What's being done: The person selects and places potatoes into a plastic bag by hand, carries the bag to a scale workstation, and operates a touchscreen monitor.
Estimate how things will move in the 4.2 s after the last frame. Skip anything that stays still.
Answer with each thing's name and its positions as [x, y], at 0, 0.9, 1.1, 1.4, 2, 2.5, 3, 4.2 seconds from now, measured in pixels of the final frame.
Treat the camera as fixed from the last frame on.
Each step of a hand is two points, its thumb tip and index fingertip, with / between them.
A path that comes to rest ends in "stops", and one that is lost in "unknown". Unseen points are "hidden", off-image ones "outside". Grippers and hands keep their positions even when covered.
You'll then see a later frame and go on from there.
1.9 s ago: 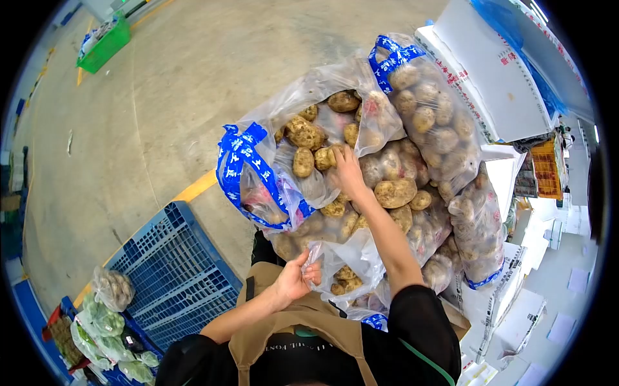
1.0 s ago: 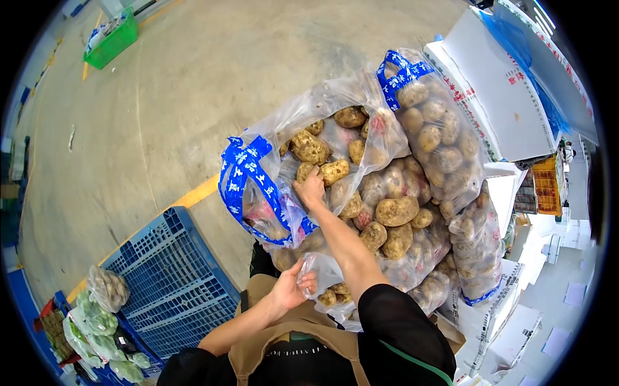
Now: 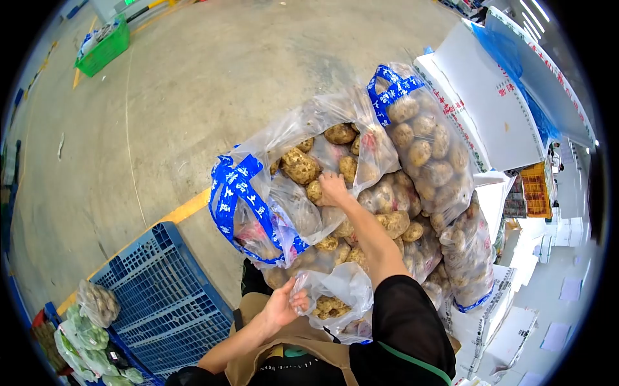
yellow potato: [348, 169] [345, 167] [331, 242] [336, 307] hidden hidden hidden hidden
smooth tan potato: hidden hidden [354, 150] [354, 150] [333, 170] [325, 313] [322, 301] hidden
left hand: [293, 276]/[303, 281] [295, 277]/[307, 281] [292, 272]/[302, 276] [300, 273]/[309, 277] [298, 280]/[307, 285] [300, 276]/[308, 281] [298, 280]/[303, 287] [305, 284]/[311, 288]
right hand: [320, 204]/[323, 179] [338, 177]/[338, 161] [335, 256]/[329, 229] [328, 260]/[320, 240] [337, 172]/[331, 153] [339, 300]/[332, 280] [336, 185]/[345, 166] [336, 146]/[337, 147]

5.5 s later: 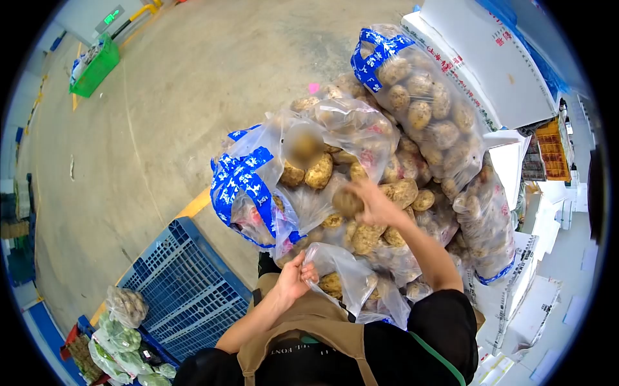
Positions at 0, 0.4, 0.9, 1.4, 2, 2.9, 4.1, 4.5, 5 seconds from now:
small clear plastic bag: [340, 280] [348, 284] [339, 286] [338, 289] [342, 293] [334, 307] [338, 301] [338, 292] [333, 273]
large muddy potato: [318, 170] [318, 170] [318, 170] [314, 173] [359, 255] [318, 306] hidden hidden hidden
oval yellowish potato: [359, 173] [359, 173] [350, 229] hidden hidden hidden hidden hidden hidden
muddy brown potato: [291, 174] [291, 174] [291, 174] [291, 174] [291, 174] [291, 174] [332, 297] [319, 286] [314, 269]
left hand: [302, 251]/[311, 256] [316, 260]/[321, 268] [303, 259]/[312, 261] [301, 266]/[310, 270] [302, 255]/[304, 264] [294, 281]/[297, 290] [309, 277]/[304, 285] [307, 252]/[319, 251] [293, 249]/[302, 249]
right hand: [359, 217]/[345, 188] [340, 203]/[341, 185] [358, 243]/[341, 211] [315, 188]/[309, 162] [380, 252]/[375, 229] [324, 242]/[331, 222] [339, 303]/[339, 288] [350, 250]/[352, 251] [352, 168]/[349, 157]

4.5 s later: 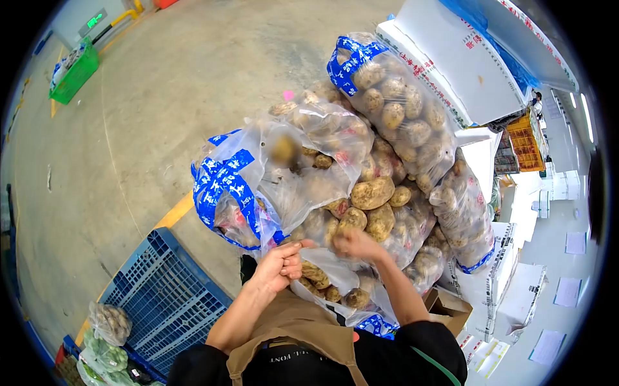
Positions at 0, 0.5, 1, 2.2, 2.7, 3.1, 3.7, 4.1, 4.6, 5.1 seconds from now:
small clear plastic bag: [331, 282] [323, 266] [325, 270] [354, 303] [348, 304] [330, 293] [314, 276] [314, 283] [322, 286] [349, 297]
muddy brown potato: [314, 275] [306, 261] [310, 265] hidden hidden hidden hidden hidden hidden hidden
small dark potato: [323, 161] [320, 159] [316, 161] [450, 314] hidden hidden hidden hidden hidden hidden
large potato with dark blemish: hidden hidden hidden hidden hidden hidden [302, 143] [303, 160] [314, 164] [381, 239]
left hand: [298, 245]/[309, 244] [282, 245]/[290, 244] [286, 247]/[294, 247] [306, 273]/[312, 266] [298, 279]/[300, 280] [286, 293]/[280, 303] [282, 284]/[277, 290] [283, 291]/[282, 296] [289, 287]/[290, 291] [307, 290]/[303, 293]
right hand: [337, 243]/[338, 245] [331, 168]/[327, 158] [318, 171]/[319, 154] [449, 321]/[447, 309] [399, 254]/[395, 250] [303, 179]/[306, 166] [299, 151]/[309, 130] [305, 175]/[312, 147] [310, 183]/[323, 156] [378, 257]/[387, 226]

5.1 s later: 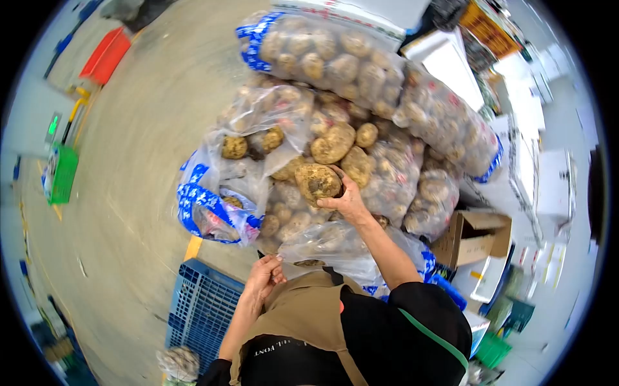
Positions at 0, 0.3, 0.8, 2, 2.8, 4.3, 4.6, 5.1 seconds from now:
small clear plastic bag: [327, 253] [354, 255] [359, 260] [286, 241] [296, 246] [268, 237] [266, 233] [261, 230]
open potato sack with blue handles: [240, 164] [240, 164] [240, 164] [231, 164] [227, 168] [227, 168] [227, 168] [237, 168]
large potato with dark blemish: [317, 183] [403, 218] [475, 238] hidden hidden hidden hidden hidden
round speckled potato: [234, 147] [234, 147] [234, 147] [234, 147] [244, 156] [265, 242] hidden hidden
yellow-brown potato: [272, 139] [272, 139] [272, 139] [272, 139] [272, 139] [261, 157] hidden hidden
left hand: [280, 258]/[279, 262] [287, 258]/[285, 263] [292, 260]/[288, 265] [272, 253]/[272, 257] [277, 260]/[279, 263] [227, 231]/[234, 231] [229, 225]/[236, 229] [231, 230]/[239, 232]
right hand: [320, 201]/[325, 168] [406, 222]/[404, 215] [463, 233]/[457, 233] [230, 118]/[222, 104] [240, 152]/[239, 148] [259, 165]/[254, 151] [262, 204]/[261, 201] [246, 115]/[246, 113]

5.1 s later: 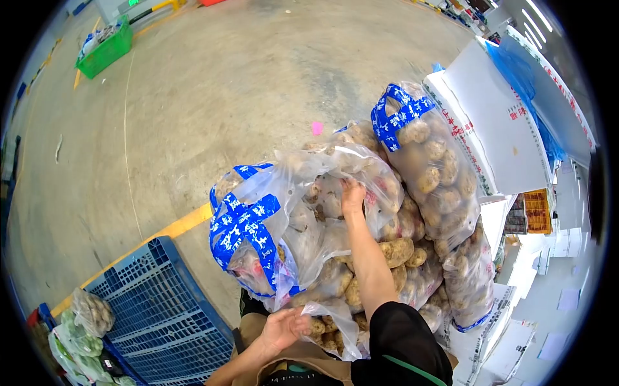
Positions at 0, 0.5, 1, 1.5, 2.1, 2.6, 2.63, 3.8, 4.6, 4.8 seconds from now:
small clear plastic bag: [329, 328] [332, 329] [332, 329] [338, 339] [334, 351] [328, 352] [328, 351] [333, 351] [335, 351] [343, 349]
long yellow potato: hidden hidden [313, 199] [342, 270] [323, 344] stops
small speckled potato: hidden [277, 257] [277, 257] [277, 257] [274, 254] [276, 255] [279, 254] [357, 349] hidden hidden
long muddy potato: hidden hidden hidden hidden hidden hidden hidden hidden [269, 246] [298, 257]
left hand: [292, 308]/[299, 313] [295, 306]/[306, 308] [297, 307]/[305, 310] [300, 305]/[310, 309] [294, 327]/[307, 330] [291, 331]/[298, 335] [290, 331]/[297, 335] [293, 327]/[304, 332] [293, 329]/[303, 334] [298, 328]/[305, 334]
right hand: [347, 177]/[347, 174] [367, 195]/[363, 181] [306, 211]/[324, 190] [357, 266]/[340, 250] [271, 258]/[270, 240] [273, 254]/[281, 241] [277, 257]/[288, 240] [327, 292]/[309, 270] [258, 233]/[262, 227] [305, 245]/[300, 252]

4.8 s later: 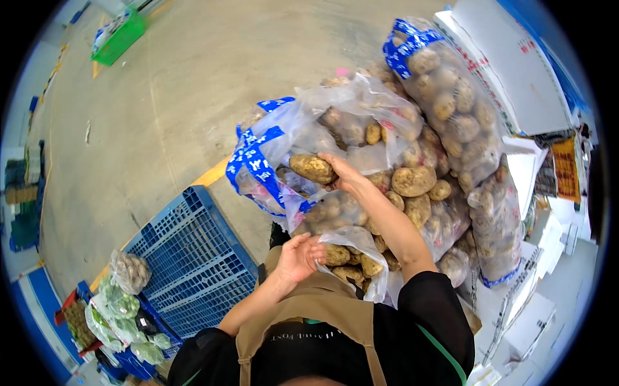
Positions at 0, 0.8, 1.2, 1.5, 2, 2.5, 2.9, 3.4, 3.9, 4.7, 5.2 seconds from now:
small clear plastic bag: [353, 261] [357, 263] [351, 260] [354, 263] [351, 263] [346, 265] [359, 271] [370, 287] [365, 294] [362, 274] [343, 263]
long muddy potato: [312, 168] [352, 259] hidden hidden hidden hidden hidden hidden hidden hidden hidden
large yellow speckled potato: hidden hidden hidden [322, 156] [317, 161] [319, 160] [356, 199] [372, 253] [360, 261] [351, 269] hidden
left hand: [307, 233]/[315, 241] [321, 233]/[329, 237] [318, 243]/[330, 241] [324, 247]/[337, 245] [316, 256]/[331, 252] [312, 256]/[324, 252] [315, 243]/[322, 242] [344, 240]/[354, 238] [345, 252]/[352, 245] [325, 226]/[352, 237] [319, 236]/[341, 247]
right hand: [318, 155]/[315, 165] [334, 204]/[336, 187] [307, 158]/[307, 160] [264, 193]/[270, 192] [320, 170]/[314, 148] [326, 174]/[330, 144] [350, 216]/[369, 181] [364, 265]/[382, 235] [355, 274]/[368, 255] [356, 268]/[363, 253] [279, 176]/[288, 168]

